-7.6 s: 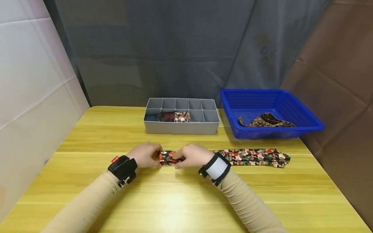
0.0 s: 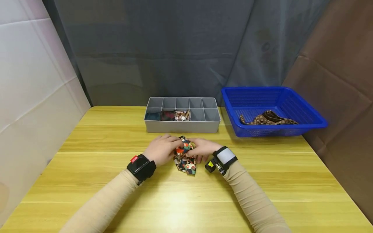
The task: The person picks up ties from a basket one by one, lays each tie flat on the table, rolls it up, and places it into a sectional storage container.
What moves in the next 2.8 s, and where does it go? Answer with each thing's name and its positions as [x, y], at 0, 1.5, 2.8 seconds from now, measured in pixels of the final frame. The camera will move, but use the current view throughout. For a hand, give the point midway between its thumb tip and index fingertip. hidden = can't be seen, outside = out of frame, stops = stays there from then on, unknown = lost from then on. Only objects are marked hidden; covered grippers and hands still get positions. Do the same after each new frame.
multicolored patterned tie: [184, 155] [176, 148] [201, 106]
left hand: [183, 150] [178, 146] [202, 109]
right hand: [189, 148] [190, 145] [198, 139]

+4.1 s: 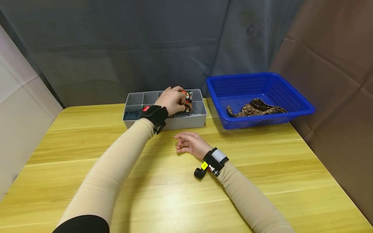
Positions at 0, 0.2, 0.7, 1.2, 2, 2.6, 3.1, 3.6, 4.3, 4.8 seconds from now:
multicolored patterned tie: [186, 104] [186, 103] [186, 108] [184, 108] [183, 111] [184, 111] [180, 112] stops
left hand: [186, 106] [187, 106] [185, 113] [185, 112] [189, 111] [187, 116] [115, 114] [125, 120] [124, 121] [122, 124]
right hand: [181, 137] [181, 137] [182, 138] [181, 137] [180, 137] [180, 138] [182, 138] [208, 122] [205, 122] unknown

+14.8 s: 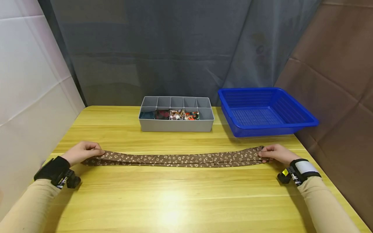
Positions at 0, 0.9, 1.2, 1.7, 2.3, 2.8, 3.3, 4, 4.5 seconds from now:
brown floral tie: [181, 161] [195, 157] [193, 157] [194, 159] [204, 158] [207, 158] stops
left hand: [105, 154] [114, 156] [111, 154] [110, 155] [120, 144] [128, 149] [125, 156] [124, 159] [125, 154]
right hand: [266, 157] [287, 144] [287, 135] [189, 152] [136, 164] [130, 159] [130, 159] [133, 158] [135, 161]

